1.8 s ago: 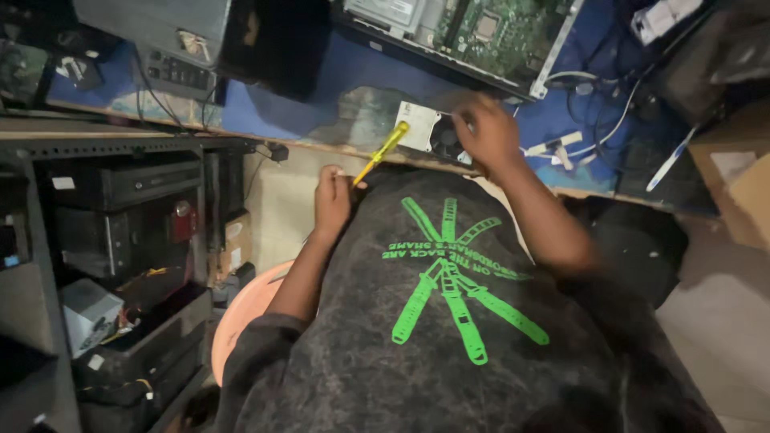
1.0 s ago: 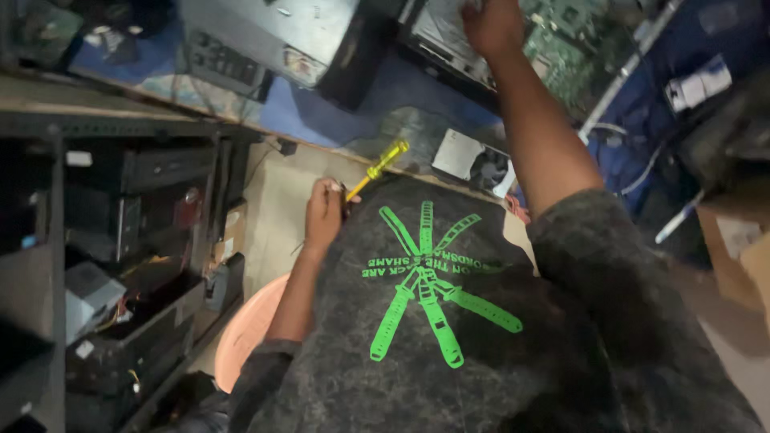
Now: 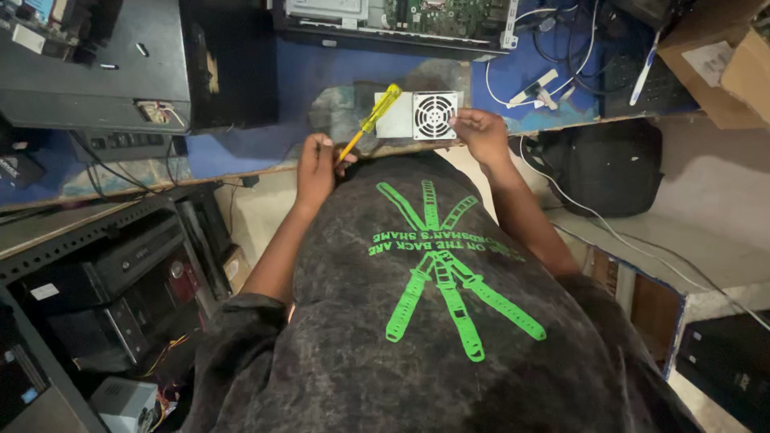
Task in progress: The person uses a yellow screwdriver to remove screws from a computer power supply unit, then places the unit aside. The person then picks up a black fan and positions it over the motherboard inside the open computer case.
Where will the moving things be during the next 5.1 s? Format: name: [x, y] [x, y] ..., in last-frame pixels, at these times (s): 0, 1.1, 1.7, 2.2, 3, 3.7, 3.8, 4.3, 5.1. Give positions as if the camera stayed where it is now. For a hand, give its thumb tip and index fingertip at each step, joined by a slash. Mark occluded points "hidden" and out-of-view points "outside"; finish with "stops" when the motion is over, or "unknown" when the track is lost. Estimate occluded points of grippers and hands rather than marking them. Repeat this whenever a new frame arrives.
yellow screwdriver: [367, 125] [353, 124] [351, 124] [351, 123] [357, 126] [429, 160] [440, 159] [446, 143] [449, 139]
left hand: [330, 131]/[335, 136] [317, 135]/[323, 140] [317, 135]/[323, 139] [317, 136]/[322, 140] [325, 138]/[328, 141] [388, 123]/[389, 118] [357, 98]/[358, 94] [333, 81]/[341, 82] [343, 80]/[352, 76]
right hand: [443, 112]/[441, 104] [446, 111]/[456, 107] [447, 112]/[456, 109] [448, 112]/[456, 109] [456, 108]/[462, 102] [469, 189]/[470, 175] [489, 189]/[491, 181] [508, 185]/[505, 181] [511, 181]/[506, 185]

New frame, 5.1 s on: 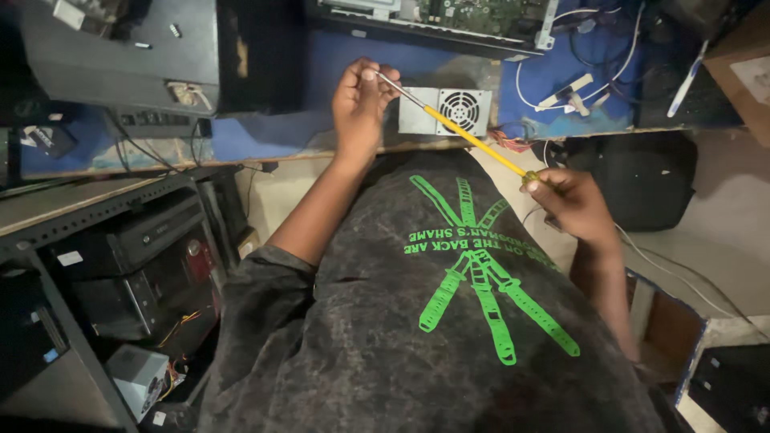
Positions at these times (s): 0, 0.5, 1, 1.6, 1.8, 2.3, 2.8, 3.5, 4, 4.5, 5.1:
yellow screwdriver: [472, 138] [488, 134] [544, 138] [625, 133] [621, 111] [580, 82] [559, 80] [553, 80] [550, 81] [529, 98] [521, 95]
left hand: [369, 72]/[379, 68] [382, 67]/[391, 62] [384, 70]/[388, 59] [439, 90]/[443, 67] [491, 96]/[510, 75] [487, 96]/[495, 84] [480, 97]/[485, 85] [474, 97]/[481, 84] [474, 97]/[478, 85] [475, 110]/[482, 89] [476, 113]/[486, 86]
right hand: [532, 186]/[527, 191] [558, 177]/[555, 163] [613, 192]/[619, 176] [647, 157]/[662, 138] [621, 123]/[647, 95] [565, 90]/[584, 69] [549, 89]/[564, 66] [541, 89]/[555, 65] [536, 92]/[552, 66] [500, 107]/[551, 88] [499, 107]/[529, 82]

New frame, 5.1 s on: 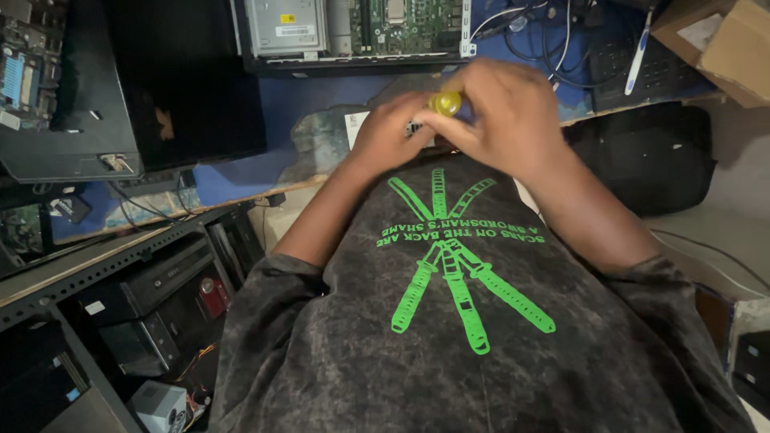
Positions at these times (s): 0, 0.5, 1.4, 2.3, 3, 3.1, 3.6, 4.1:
yellow screwdriver: [443, 105] [450, 104] [462, 97] [470, 115] [477, 81] [467, 92] [433, 115] [445, 125]
silver power supply unit: [356, 125] [356, 125] [356, 125] [396, 125] [392, 129] [392, 130] [391, 133] [389, 126]
left hand: [429, 125]/[431, 99] [434, 121]/[437, 99] [439, 117]/[440, 93] [423, 138]/[423, 84] [406, 156]/[400, 101] [407, 153]/[399, 101] [409, 149]/[409, 102] [411, 147]/[404, 97]
right hand: [424, 119]/[447, 91] [417, 114]/[435, 77] [429, 104]/[457, 75] [420, 122]/[442, 114] [433, 72]/[461, 99] [423, 81]/[452, 108] [391, 94]/[409, 112] [409, 156]/[453, 129]

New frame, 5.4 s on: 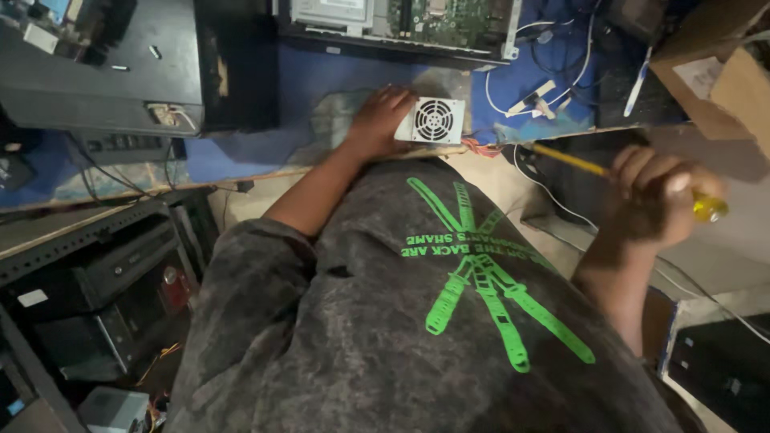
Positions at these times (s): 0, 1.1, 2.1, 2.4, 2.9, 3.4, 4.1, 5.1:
yellow screwdriver: [608, 173] [551, 221] [553, 199] [549, 202] [549, 199] [544, 192] [571, 203] [545, 194]
left hand: [423, 147]/[423, 92] [421, 148]/[426, 94] [184, 40]/[167, 76] [161, 55]/[151, 58] [157, 60]/[153, 59] [127, 82]/[112, 58] [220, 131]/[214, 140] [404, 130]/[415, 117]
right hand: [682, 184]/[677, 187] [570, 212]/[571, 234] [583, 185]/[582, 202] [579, 193]/[585, 215] [580, 191]/[584, 213] [584, 177]/[578, 199] [632, 208]/[619, 208] [684, 276]/[680, 283]

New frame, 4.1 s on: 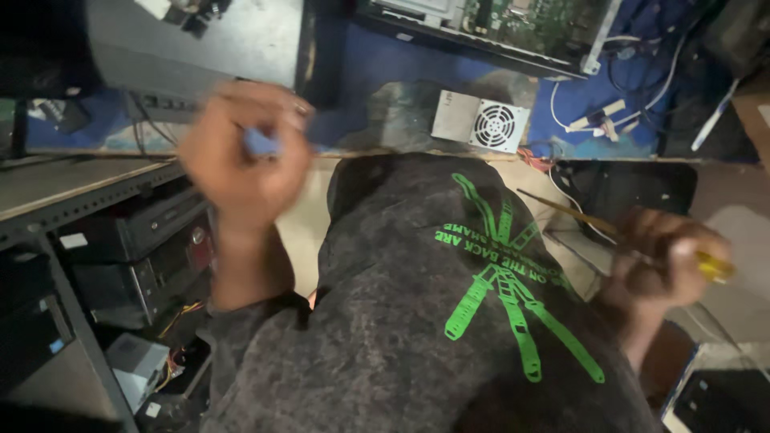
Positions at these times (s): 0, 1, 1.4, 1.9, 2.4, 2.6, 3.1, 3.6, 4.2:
yellow screwdriver: [620, 233] [597, 222] [597, 217] [588, 210] [587, 221] [590, 228] [579, 208] [557, 192] [545, 185]
left hand: [290, 112]/[283, 121] [455, 128]/[468, 116] [459, 131]/[472, 121] [452, 115]/[461, 108] [456, 135]/[466, 133] [463, 160]/[470, 153] [457, 140]/[469, 143] [452, 133]/[461, 142] [445, 135]/[463, 140]
right hand: [687, 251]/[672, 248] [736, 334]/[727, 339] [769, 343]/[730, 337] [739, 330]/[701, 325] outside/[715, 325] [766, 327]/[707, 315] [626, 227]/[626, 228] [584, 191]/[571, 212] [562, 179]/[554, 204]

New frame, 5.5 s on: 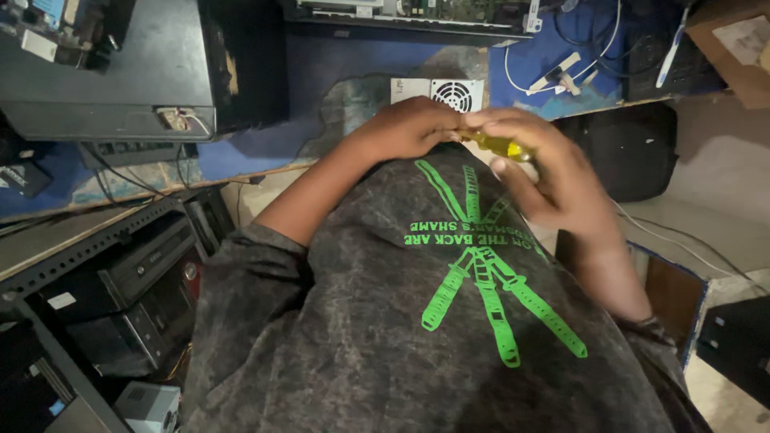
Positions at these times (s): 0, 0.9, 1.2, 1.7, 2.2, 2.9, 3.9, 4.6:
yellow screwdriver: [496, 144] [508, 135] [494, 142] [511, 151] [507, 144] [500, 153] [492, 141] [499, 151]
right hand: [482, 169]/[485, 130] [486, 112]/[540, 112] [489, 158]/[503, 126] [493, 196]/[511, 169] [494, 143]/[501, 153] [486, 182]/[508, 177] [488, 150]/[498, 169] [488, 165]/[496, 170]

